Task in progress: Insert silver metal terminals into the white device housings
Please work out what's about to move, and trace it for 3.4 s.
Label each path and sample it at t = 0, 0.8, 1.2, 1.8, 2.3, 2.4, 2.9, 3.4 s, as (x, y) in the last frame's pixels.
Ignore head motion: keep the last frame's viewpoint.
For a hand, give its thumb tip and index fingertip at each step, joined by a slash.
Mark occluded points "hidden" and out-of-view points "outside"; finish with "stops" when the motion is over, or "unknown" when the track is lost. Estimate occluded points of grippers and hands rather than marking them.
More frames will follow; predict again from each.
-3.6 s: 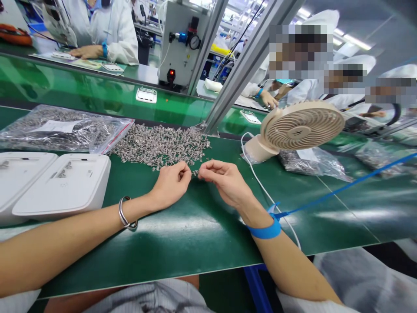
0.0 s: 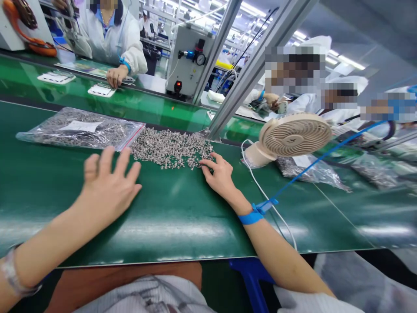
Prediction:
left hand: (137, 181)/(136, 166) (214, 126)/(206, 104) (209, 89)/(204, 73) (197, 154)/(192, 140) (202, 156)/(196, 142) (201, 155)/(196, 142) (204, 141)/(204, 140) (208, 150)/(206, 155)
right hand: (204, 166)/(199, 164) (222, 154)/(216, 154) (218, 152)/(215, 154) (219, 154)/(217, 155) (221, 153)/(220, 155) (223, 152)/(221, 155) (220, 150)/(220, 148) (217, 150)/(218, 152)

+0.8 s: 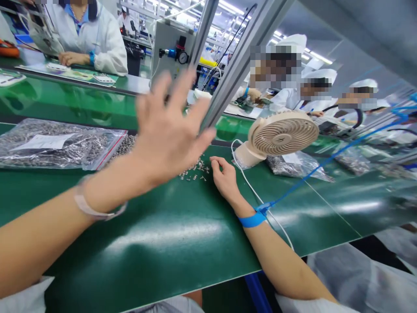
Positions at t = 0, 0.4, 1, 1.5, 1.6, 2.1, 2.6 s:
left hand: (201, 137)/(190, 111) (190, 98)/(183, 77) (187, 162)/(180, 146) (191, 164)/(185, 148) (191, 164)/(184, 148) (192, 149)/(193, 146) (197, 159)/(196, 164)

